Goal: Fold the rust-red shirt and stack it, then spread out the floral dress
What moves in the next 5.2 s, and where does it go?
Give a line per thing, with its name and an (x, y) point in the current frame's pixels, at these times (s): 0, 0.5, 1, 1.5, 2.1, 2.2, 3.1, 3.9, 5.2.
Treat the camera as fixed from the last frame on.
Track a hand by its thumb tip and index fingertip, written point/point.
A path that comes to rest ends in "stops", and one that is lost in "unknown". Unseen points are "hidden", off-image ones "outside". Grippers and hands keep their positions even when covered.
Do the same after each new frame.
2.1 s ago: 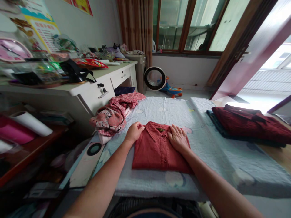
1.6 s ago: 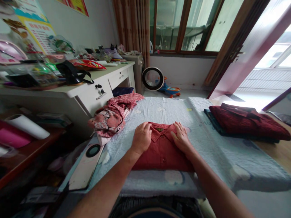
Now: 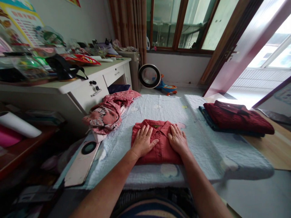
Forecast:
rust-red collared shirt: (159, 143) (159, 143) (159, 143) (159, 143) (158, 143) (158, 143) (157, 143) (158, 143) (211, 126)
left hand: (157, 140)/(152, 128) (160, 144)/(158, 132) (161, 146)/(158, 133) (163, 148)/(157, 133) (158, 150)/(152, 134) (158, 151)/(151, 135) (151, 149)/(147, 135) (139, 140)/(136, 136) (187, 122)/(188, 114)
right hand: (169, 133)/(170, 126) (164, 137)/(162, 130) (163, 138)/(161, 131) (164, 140)/(164, 132) (167, 140)/(167, 132) (161, 142)/(161, 133) (163, 144)/(165, 133) (177, 140)/(180, 139) (234, 125)/(235, 123)

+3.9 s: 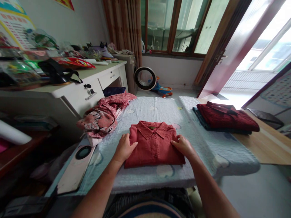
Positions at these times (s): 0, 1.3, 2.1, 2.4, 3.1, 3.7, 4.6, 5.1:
rust-red collared shirt: (154, 144) (200, 126) (238, 107) (234, 109) (231, 113) (226, 114) (223, 110) (223, 110)
left hand: (135, 142)/(132, 138) (179, 123)/(181, 115) (223, 105)/(222, 99) (222, 108)/(219, 102) (220, 112)/(219, 105) (204, 118)/(202, 110) (153, 134)/(153, 127) (152, 134)/(152, 128)
right hand: (172, 141)/(175, 139) (222, 124)/(223, 122) (260, 109)/(260, 107) (253, 110)/(254, 109) (221, 105)/(220, 102) (218, 107)/(220, 104) (168, 127)/(169, 121) (167, 127)/(168, 123)

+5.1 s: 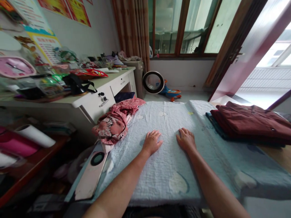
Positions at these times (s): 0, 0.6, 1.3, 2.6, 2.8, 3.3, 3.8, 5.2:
red small-print floral dress: (128, 107) (128, 107) (128, 107) (141, 122) (141, 121) (148, 122) (152, 122) (159, 132)
left hand: (162, 141)/(162, 135) (151, 135)/(154, 131) unknown
right hand: (178, 134)/(179, 130) (178, 134)/(179, 130) (178, 134)/(180, 130) (168, 138)/(166, 132) (170, 135)/(167, 135) (179, 128)/(177, 129) (168, 142)/(167, 130) (179, 129)/(180, 125)

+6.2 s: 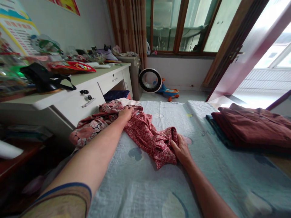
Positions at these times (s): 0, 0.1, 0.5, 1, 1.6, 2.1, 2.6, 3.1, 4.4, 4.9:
red small-print floral dress: (151, 138) (151, 137) (151, 137) (153, 139) (156, 134) (154, 137) (154, 137) (154, 137) stops
pink large-flower garment: (97, 124) (96, 123) (95, 121) (96, 131) stops
left hand: (133, 113)/(132, 109) (131, 111)/(130, 109) (130, 105)/(128, 96) (157, 136)/(158, 129) (155, 138)/(156, 132) (152, 136)/(152, 133) (145, 131)/(147, 132) (143, 132)/(145, 128) (138, 130)/(133, 123) (148, 140)/(150, 131)
right hand: (171, 140)/(171, 135) (171, 140)/(171, 135) (171, 140)/(170, 134) (173, 140)/(172, 137) (185, 135)/(178, 134) (169, 142)/(169, 136) (176, 138)/(174, 139) (174, 141)/(171, 138) (180, 140)/(177, 136) (173, 143)/(174, 135)

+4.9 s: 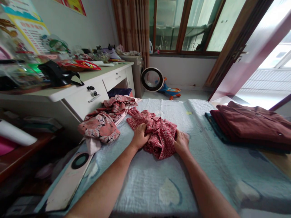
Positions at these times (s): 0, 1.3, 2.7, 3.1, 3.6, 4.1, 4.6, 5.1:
red small-print floral dress: (155, 133) (161, 135) (156, 140) stops
left hand: (148, 133)/(150, 126) (141, 126)/(142, 121) (132, 124)/(135, 123) (151, 130)/(152, 130) (152, 137)/(155, 136) (152, 138)/(156, 124) (151, 138)/(156, 131) (151, 138)/(155, 133)
right hand: (171, 137)/(173, 130) (188, 130)/(192, 128) (184, 136)/(182, 132) (180, 134)/(176, 128) (161, 134)/(164, 127) (170, 137)/(166, 130) (176, 130)/(175, 132) (174, 132)/(173, 131)

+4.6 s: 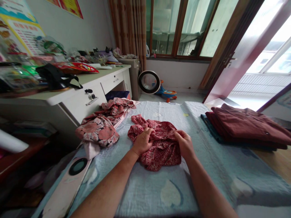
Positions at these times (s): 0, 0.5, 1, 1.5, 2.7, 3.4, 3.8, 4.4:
left hand: (150, 140)/(155, 133) (151, 141)/(155, 136) (149, 138)/(153, 134) (148, 138)/(151, 128) (149, 137)/(152, 132) (147, 134)/(151, 131) (147, 123)/(149, 121) (146, 117)/(147, 117)
right hand: (175, 132)/(174, 133) (173, 134)/(172, 132) (180, 133)/(180, 131) (177, 136)/(179, 129) (178, 133)/(179, 127) (179, 135)/(178, 133) (179, 127)/(180, 125) (179, 120)/(178, 118)

